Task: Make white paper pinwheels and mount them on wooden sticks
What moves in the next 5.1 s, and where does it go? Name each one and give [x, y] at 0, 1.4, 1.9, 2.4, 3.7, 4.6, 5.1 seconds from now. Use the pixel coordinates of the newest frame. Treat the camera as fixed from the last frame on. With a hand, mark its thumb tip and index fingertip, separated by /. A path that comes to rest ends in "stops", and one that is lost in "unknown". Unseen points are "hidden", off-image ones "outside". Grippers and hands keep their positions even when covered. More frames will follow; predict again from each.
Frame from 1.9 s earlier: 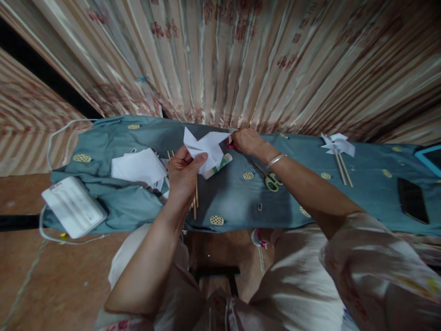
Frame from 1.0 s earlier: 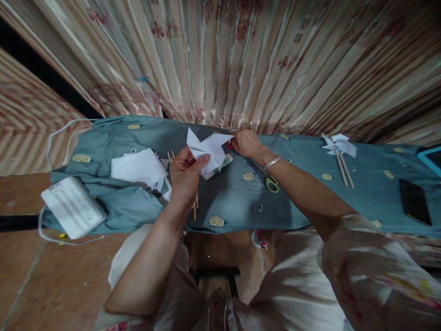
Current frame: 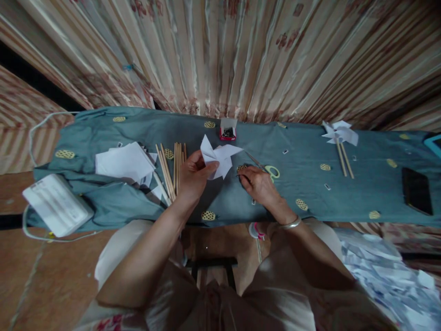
white paper pinwheel: [219, 158] [224, 162] [226, 163] [236, 173] stops
metal thumbtack: hidden hidden [251, 164] [239, 178] stops
left hand: [221, 164]/[215, 154] [224, 166]/[220, 157] [228, 167]/[223, 158] [239, 176]/[234, 166] [239, 178]/[235, 169] stops
right hand: [242, 176]/[235, 175] [243, 180]/[238, 182] [255, 172]/[252, 173] [243, 180]/[241, 180] stops

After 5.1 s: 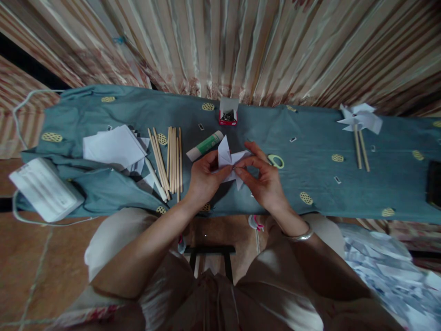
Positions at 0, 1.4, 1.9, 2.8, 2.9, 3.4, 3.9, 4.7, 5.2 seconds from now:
right hand: [237, 169]/[236, 169] [235, 168]/[242, 149] [235, 167]/[241, 152] [235, 168]/[242, 153] [235, 168]/[241, 153] [235, 168]/[241, 155] stops

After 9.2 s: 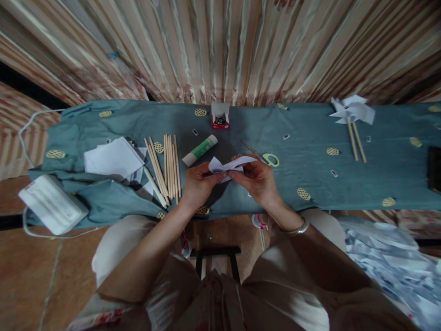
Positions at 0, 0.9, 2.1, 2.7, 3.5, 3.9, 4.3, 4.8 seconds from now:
white paper pinwheel: [229, 166] [230, 185] [228, 164] [230, 162] [234, 161] [232, 189] [231, 216] [228, 207]
wooden stick: [177, 166] [177, 166] [177, 166] [176, 166] [178, 164] [210, 192] [223, 223] [223, 226]
left hand: [227, 173]/[224, 172] [228, 182]/[228, 186] [206, 158]/[204, 155] [177, 162]/[179, 151] [180, 160]/[181, 154] [216, 190]/[213, 186] [229, 224]/[224, 223] [225, 217]/[228, 222]
right hand: [228, 175]/[232, 166] [232, 185]/[230, 184] [229, 169]/[232, 161] [234, 167]/[236, 160] [238, 167]/[237, 159] [234, 196]/[233, 190] [238, 217]/[236, 217] [234, 205]/[231, 206]

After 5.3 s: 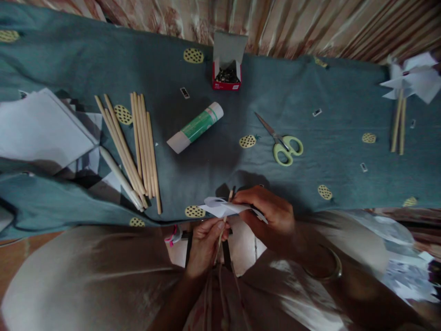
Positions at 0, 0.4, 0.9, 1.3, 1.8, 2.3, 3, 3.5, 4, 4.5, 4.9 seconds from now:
white paper pinwheel: [225, 208] [225, 205] [226, 205] [228, 193] [226, 191] [227, 189] [226, 187] [227, 187] [227, 188] [226, 189] [225, 185]
wooden stick: [222, 232] [222, 229] [223, 229] [222, 239] [223, 260] [226, 263] [228, 263] stops
left hand: [225, 222]/[228, 223] [225, 221]/[228, 224] [225, 222]/[227, 223] [228, 224]/[228, 223] [231, 236]/[227, 223] [234, 238]/[227, 223] [235, 236]/[227, 222] [233, 226]/[226, 220] [234, 230]/[227, 220] [234, 234]/[228, 221] [235, 234]/[227, 222]
right hand: [241, 206]/[233, 206] [240, 203]/[231, 204] [238, 202]/[233, 204] [231, 194]/[234, 198] [226, 196]/[230, 191] [223, 197]/[226, 183] [225, 194]/[228, 185] [220, 197]/[227, 184] [222, 199]/[235, 183] [222, 199]/[234, 184] [222, 194]/[235, 184]

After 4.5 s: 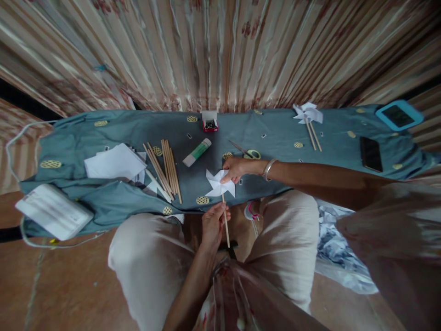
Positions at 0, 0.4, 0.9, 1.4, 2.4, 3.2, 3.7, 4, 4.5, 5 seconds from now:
white paper pinwheel: [220, 183] [220, 181] [222, 172] [228, 139] [230, 133] [229, 129] [229, 130] [230, 130] [228, 127] [245, 140]
wooden stick: [225, 217] [225, 216] [223, 212] [222, 176] [226, 168] [223, 162] [222, 161] [223, 160] [220, 162] [225, 174]
metal thumbtack: hidden hidden [222, 172] [228, 139] [231, 133] [230, 129] [230, 130] [231, 130] [228, 127] [245, 140]
left hand: [228, 204]/[225, 204] [229, 204]/[225, 204] [228, 197]/[223, 197] [229, 164]/[224, 164] [232, 164]/[226, 165] [229, 161]/[223, 161] [227, 161]/[221, 160] [228, 161]/[222, 161] [226, 159]/[220, 159] [234, 168]/[228, 168]
right hand: [219, 188]/[225, 180] [219, 188]/[226, 180] [225, 170]/[226, 172] [237, 143]/[238, 144] [227, 150]/[227, 149] [236, 142]/[234, 146] [238, 140]/[235, 147] [235, 142]/[235, 151] [257, 135]/[250, 148] [253, 130]/[248, 130]

